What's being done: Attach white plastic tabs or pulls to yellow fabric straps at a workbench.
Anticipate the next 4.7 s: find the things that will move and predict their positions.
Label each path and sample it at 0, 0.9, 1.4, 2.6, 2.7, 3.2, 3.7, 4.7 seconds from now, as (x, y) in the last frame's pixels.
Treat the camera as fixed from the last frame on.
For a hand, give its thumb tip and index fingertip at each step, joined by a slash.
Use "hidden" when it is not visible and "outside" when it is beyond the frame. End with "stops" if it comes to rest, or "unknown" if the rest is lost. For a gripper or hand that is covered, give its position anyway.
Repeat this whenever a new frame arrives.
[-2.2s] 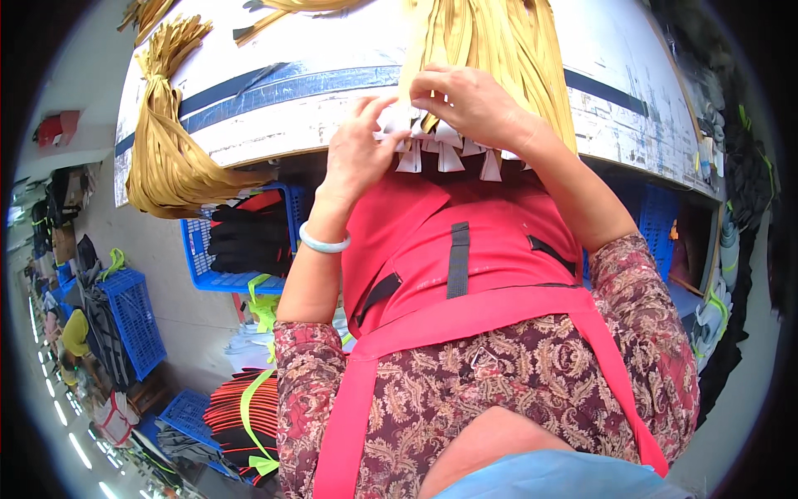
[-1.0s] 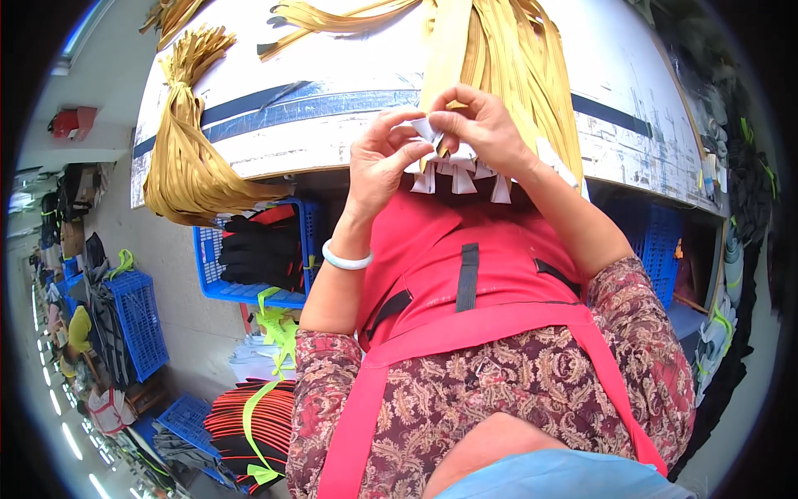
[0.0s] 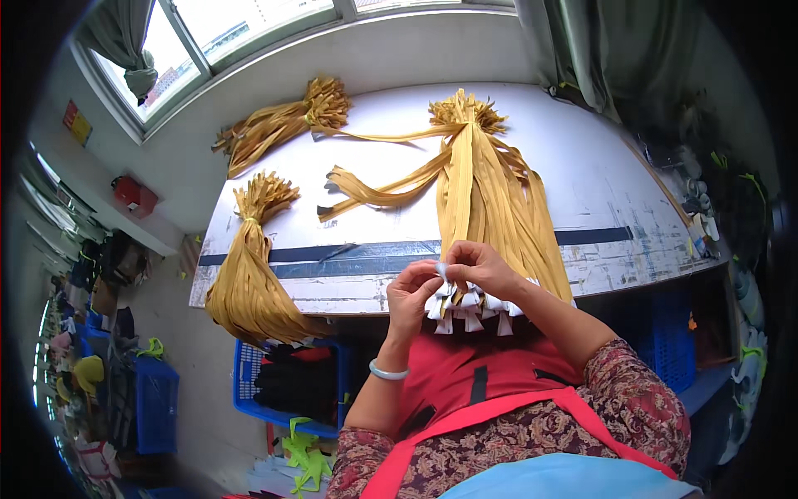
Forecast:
yellow strap with white-grey end tab: (459, 200) (459, 203) (463, 225) hidden hidden hidden hidden hidden
left hand: (440, 279)/(436, 266) (442, 282)/(439, 277) (437, 283)/(435, 277) (410, 294)/(411, 287) (434, 294)/(426, 286) (436, 278)/(436, 272) (446, 273)/(442, 264) (444, 275)/(444, 273)
right hand: (446, 271)/(448, 271) (449, 277)/(455, 276) (444, 274)/(442, 273) (456, 265)/(456, 259) (451, 264)/(451, 258) (446, 271)/(450, 266) (451, 261)/(453, 264) (451, 254)/(452, 260)

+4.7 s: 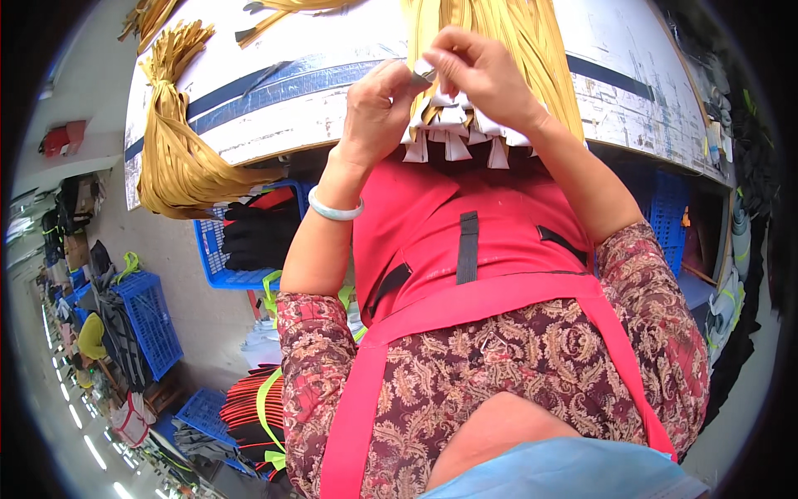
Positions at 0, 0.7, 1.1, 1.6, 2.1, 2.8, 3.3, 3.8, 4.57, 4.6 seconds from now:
yellow strap with white-grey end tab: (428, 27) (280, 40) (405, 36) (398, 41) hidden hidden hidden hidden hidden hidden
yellow strap with white-grey end tab: hidden hidden hidden hidden (421, 57) (402, 5) outside (415, 4) hidden hidden
left hand: (416, 87)/(416, 84) (255, 84)/(258, 91) (390, 85)/(384, 85) (374, 85)/(373, 86) (405, 148)/(419, 133) (398, 88)/(397, 77) (418, 84)/(408, 75) (412, 81)/(417, 81) (196, 120)/(199, 112) (178, 129)/(183, 120)
right hand: (429, 56)/(429, 65) (535, 32)/(535, 44) (403, 76)/(406, 76) (421, 50)/(422, 58) (412, 103)/(420, 100) (420, 85)/(407, 72) (425, 73)/(432, 72) (437, 64)/(433, 62) (486, 60)/(486, 73) (485, 65)/(485, 77)

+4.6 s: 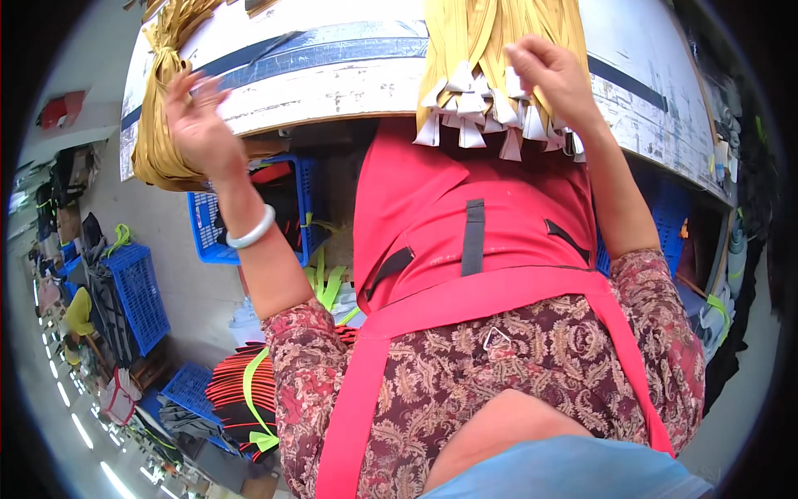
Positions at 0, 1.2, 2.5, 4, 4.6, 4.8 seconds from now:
yellow strap with white-grey end tab: hidden outside (447, 7) hidden hidden hidden
left hand: (177, 93)/(183, 84) (451, 46)/(442, 28) (422, 43)/(426, 25) (366, 52)/(366, 45) (420, 83)/(423, 75) (427, 88)/(435, 81)
right hand: (509, 53)/(506, 65) (465, 46)/(458, 39) (449, 44)/(447, 37) (487, 63)/(488, 68) (436, 102)/(434, 87) (445, 93)/(445, 82)

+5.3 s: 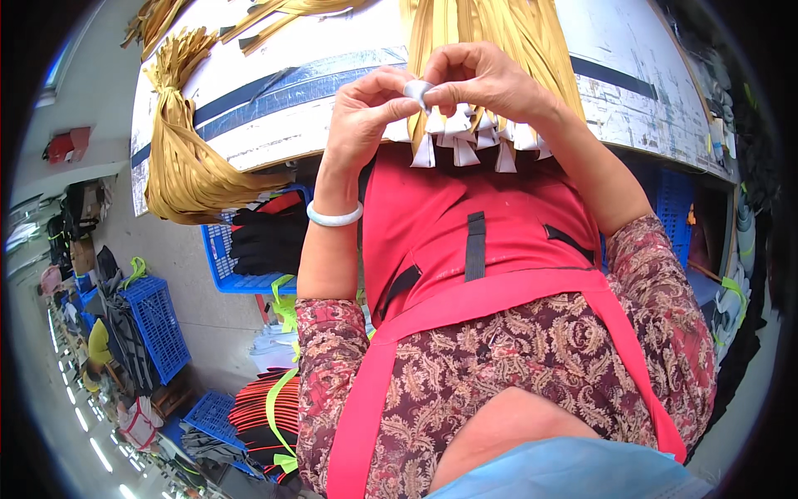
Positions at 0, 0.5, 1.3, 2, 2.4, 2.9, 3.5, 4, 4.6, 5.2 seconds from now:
yellow strap with white-grey end tab: hidden hidden (457, 60) (405, 32) (400, 20) (416, 23) (408, 19) (404, 9) (412, 52) hidden
yellow strap with white-grey end tab: hidden hidden hidden hidden hidden hidden hidden hidden (458, 53) (438, 52)
left hand: (416, 102)/(414, 88) (405, 85)/(393, 48) (354, 112)/(368, 95) (399, 114)/(399, 105) (409, 83)/(409, 78) (426, 101)/(419, 91) (429, 87)/(420, 81) (399, 83)/(401, 62) (372, 116)/(373, 117) (427, 133)/(429, 124)
right hand: (429, 97)/(425, 94) (433, 76)/(431, 70) (453, 95)/(456, 101) (406, 103)/(408, 104) (419, 99)/(419, 102) (427, 74)/(429, 80) (438, 69)/(437, 67) (428, 68)/(424, 64) (451, 95)/(457, 103) (464, 121)/(455, 112)

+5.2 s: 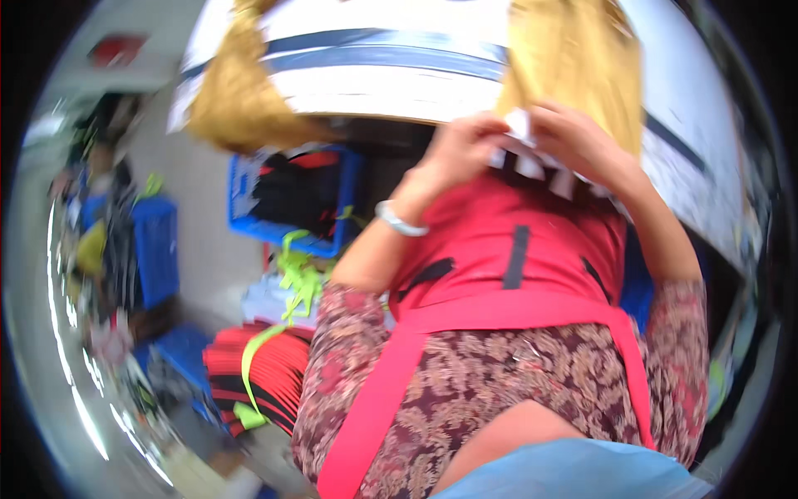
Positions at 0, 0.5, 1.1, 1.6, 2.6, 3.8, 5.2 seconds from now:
yellow strap with white-grey end tab: (539, 69) (549, 30) (546, 37) (537, 40) (467, 36) hidden hidden
left hand: (503, 139)/(507, 131) (542, 115)/(538, 98) (535, 128)/(529, 116) (506, 99)/(509, 88) (412, 46)/(415, 42) (513, 100)/(517, 98) (509, 86)/(518, 83)
right hand: (542, 140)/(537, 128) (543, 92)/(546, 95) (540, 124)/(540, 115) (521, 97)/(519, 93) (581, 83)/(572, 93) (528, 114)/(534, 100) (518, 90)/(524, 87)

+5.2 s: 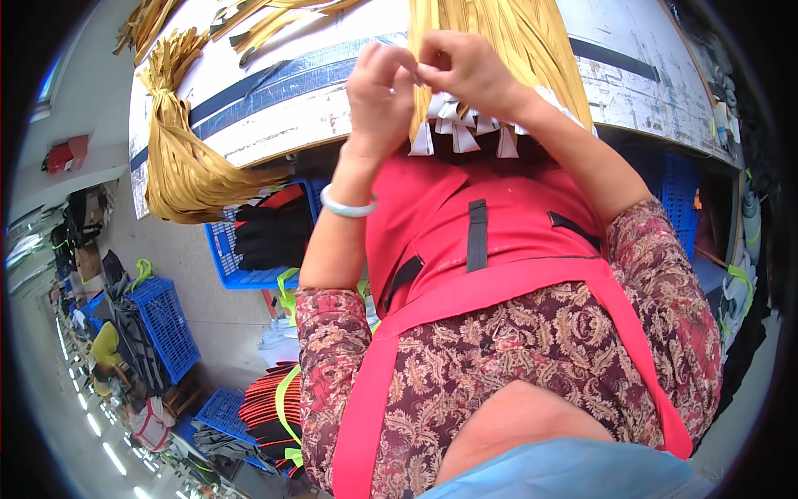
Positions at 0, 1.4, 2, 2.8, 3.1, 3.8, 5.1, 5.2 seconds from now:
yellow strap with white-grey end tab: hidden (440, 40) (421, 24) (430, 23) (427, 23) (421, 36) hidden hidden
left hand: (405, 68)/(411, 62) (438, 110)/(425, 102) (405, 83)/(404, 70) (413, 87)/(412, 82) (408, 80)/(406, 76) (410, 88)/(408, 78) (441, 97)/(440, 83) (444, 92)/(443, 85)
right hand: (415, 69)/(421, 63) (434, 86)/(435, 78) (419, 68)/(419, 70) (423, 79)/(436, 80) (417, 69)/(420, 72) (425, 69)/(420, 72) (441, 75)/(449, 73) (446, 71)/(454, 75)

